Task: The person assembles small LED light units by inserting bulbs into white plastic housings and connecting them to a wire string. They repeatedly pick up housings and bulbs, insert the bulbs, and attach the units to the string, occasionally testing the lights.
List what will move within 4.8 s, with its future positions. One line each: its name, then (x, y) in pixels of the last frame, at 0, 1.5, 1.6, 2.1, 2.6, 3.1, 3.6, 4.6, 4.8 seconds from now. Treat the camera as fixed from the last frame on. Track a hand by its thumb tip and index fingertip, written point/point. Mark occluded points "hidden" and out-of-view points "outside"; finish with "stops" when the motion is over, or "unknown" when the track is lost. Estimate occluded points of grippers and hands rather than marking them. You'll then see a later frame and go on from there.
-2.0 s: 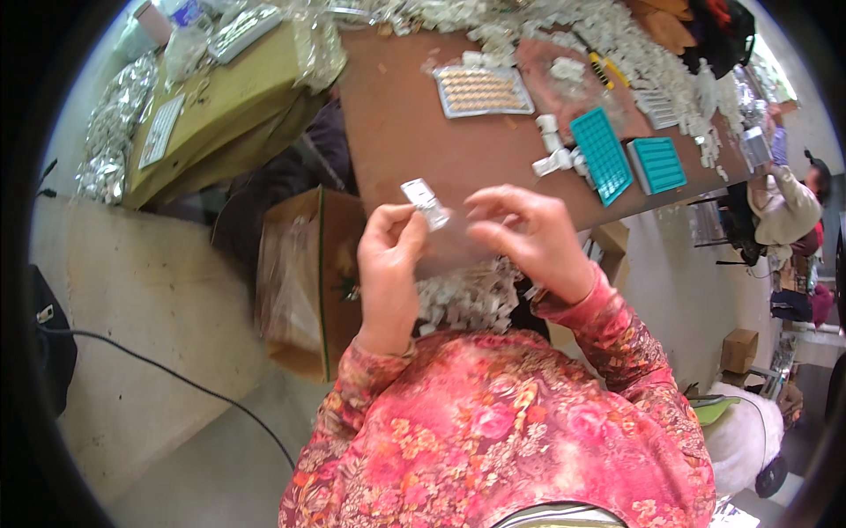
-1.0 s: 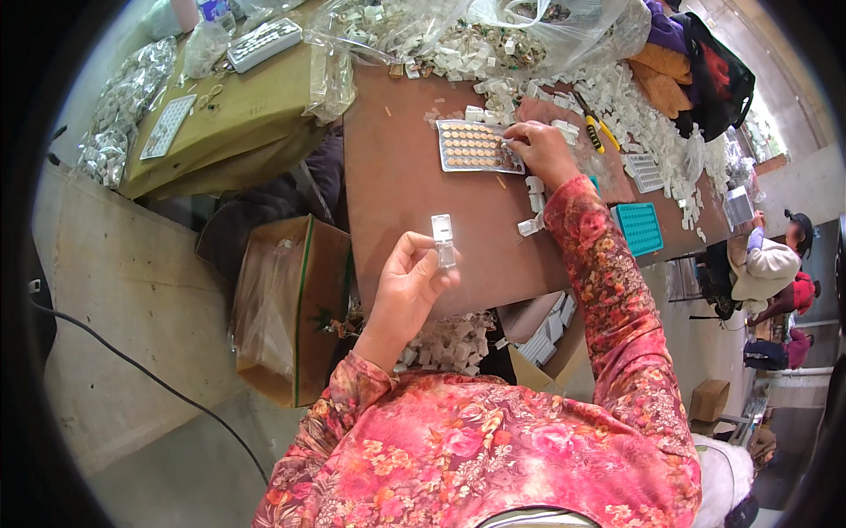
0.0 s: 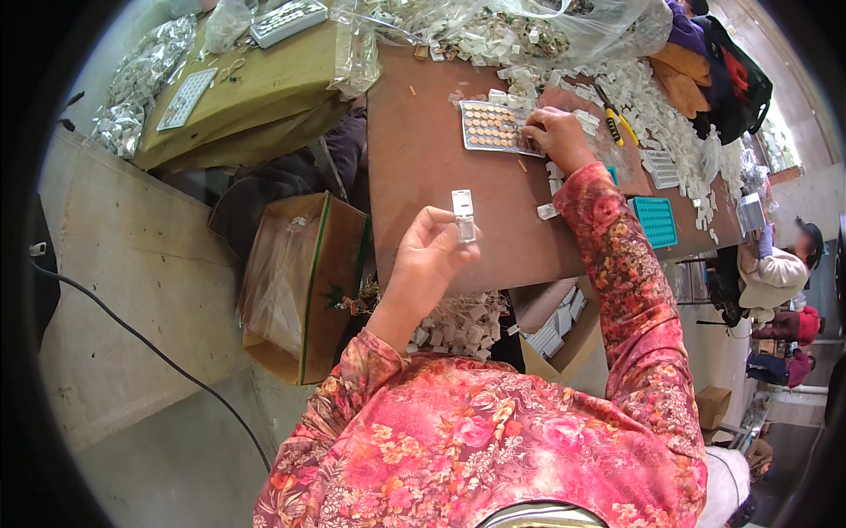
white hinged plastic housing: (464, 216) (470, 219) (471, 218) (465, 211) (467, 216) (467, 216) (472, 222) (455, 243) (456, 241)
button cell battery: hidden hidden hidden hidden hidden (502, 190) (472, 230) hidden hidden
left hand: (449, 224)/(452, 218) (456, 224)/(460, 219) (456, 223)/(459, 218) (454, 220)/(457, 218) (452, 222)/(457, 214) (453, 223)/(456, 217) (462, 230)/(461, 225) (439, 235)/(462, 225) (445, 243)/(461, 230)
right hand: (524, 130)/(531, 125) (488, 222)/(477, 210) (483, 225)/(472, 213) (481, 243)/(470, 227) (541, 131)/(539, 124) (514, 191)/(512, 187) (480, 238)/(483, 227) (466, 261)/(459, 235) (467, 259)/(461, 239)

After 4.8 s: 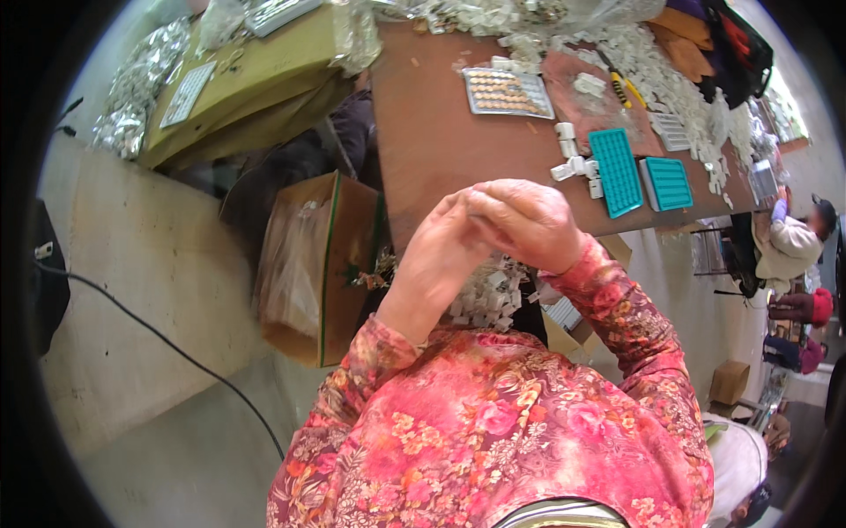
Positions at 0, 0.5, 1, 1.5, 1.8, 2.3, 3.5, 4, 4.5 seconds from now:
small clear plastic tab: hidden hidden hidden (592, 98) (589, 100) hidden (582, 96) (553, 129) (502, 186)
left hand: (459, 204)/(475, 191) (452, 192)/(461, 185) (458, 197)/(461, 186) (463, 199)/(463, 191) (459, 196)/(462, 188) (452, 190)/(460, 185) (450, 187)/(461, 178) (449, 191)/(459, 181) (454, 188)/(467, 175)
right hand: (483, 219)/(476, 197) (559, 155)/(558, 138) (586, 95)/(586, 92) (600, 99)/(596, 91) (599, 99)/(593, 99) (592, 102)/(595, 102) (588, 95)/(586, 96) (597, 108)/(601, 107) (518, 185)/(508, 176)

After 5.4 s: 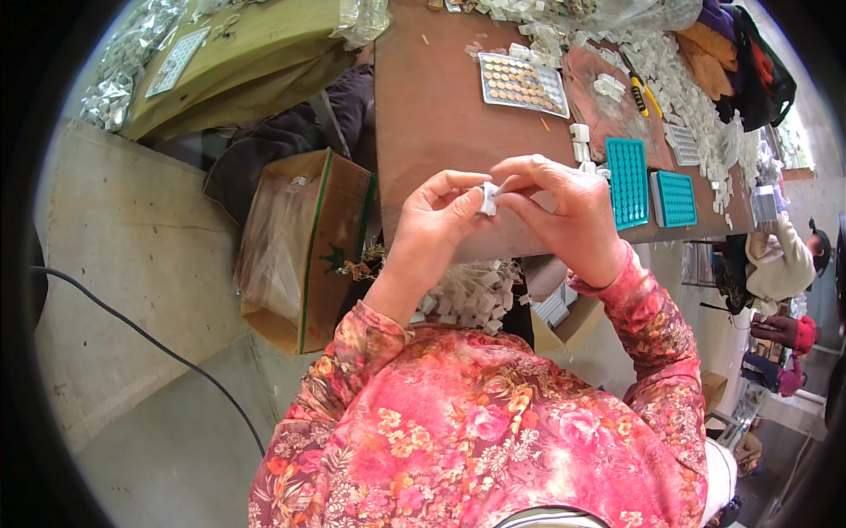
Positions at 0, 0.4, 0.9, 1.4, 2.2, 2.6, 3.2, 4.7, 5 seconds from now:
white hinged plastic housing: (488, 199) (487, 201) (480, 196) (464, 211) hidden hidden hidden hidden hidden
white hinged plastic housing: hidden hidden hidden hidden hidden hidden hidden (448, 47) (469, 41)
small LED module with wire: hidden hidden hidden hidden (505, 241) (545, 256) (495, 210) (473, 252) (483, 237)
left hand: (475, 189)/(484, 180) (474, 191)/(486, 181) (462, 180)/(477, 172) (449, 205)/(461, 182) (401, 327)/(397, 307) (414, 322)/(418, 310) (396, 203)/(405, 196) (438, 29)/(456, 33) (453, 39)/(461, 31)
right hand: (506, 197)/(507, 180) (510, 199)/(510, 192) (497, 205)/(500, 190) (622, 236)/(617, 228) (517, 249)/(514, 241) (550, 267)/(555, 255) (496, 221)/(502, 194) (481, 262)/(479, 252) (492, 247)/(491, 243)

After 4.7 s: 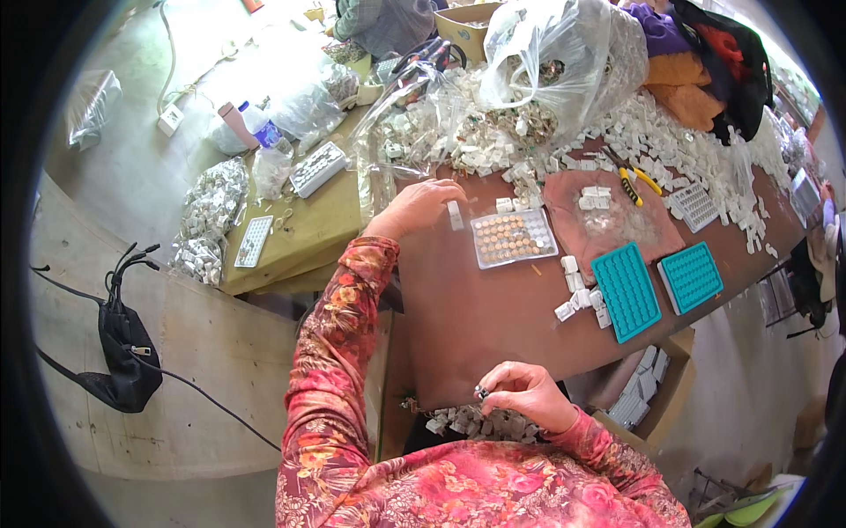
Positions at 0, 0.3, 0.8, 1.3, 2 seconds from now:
white hinged plastic housing: (455, 215) (462, 210) (471, 369) (480, 366) (479, 360)
left hand: (442, 202)/(457, 200) (449, 214)/(453, 204) (466, 380)/(463, 372) (481, 385)/(473, 378) (479, 379)/(472, 372)
right hand: (488, 399)/(486, 391) (492, 388)/(492, 384) (494, 378)/(487, 377) (496, 386)/(494, 385) (490, 384)/(493, 387)

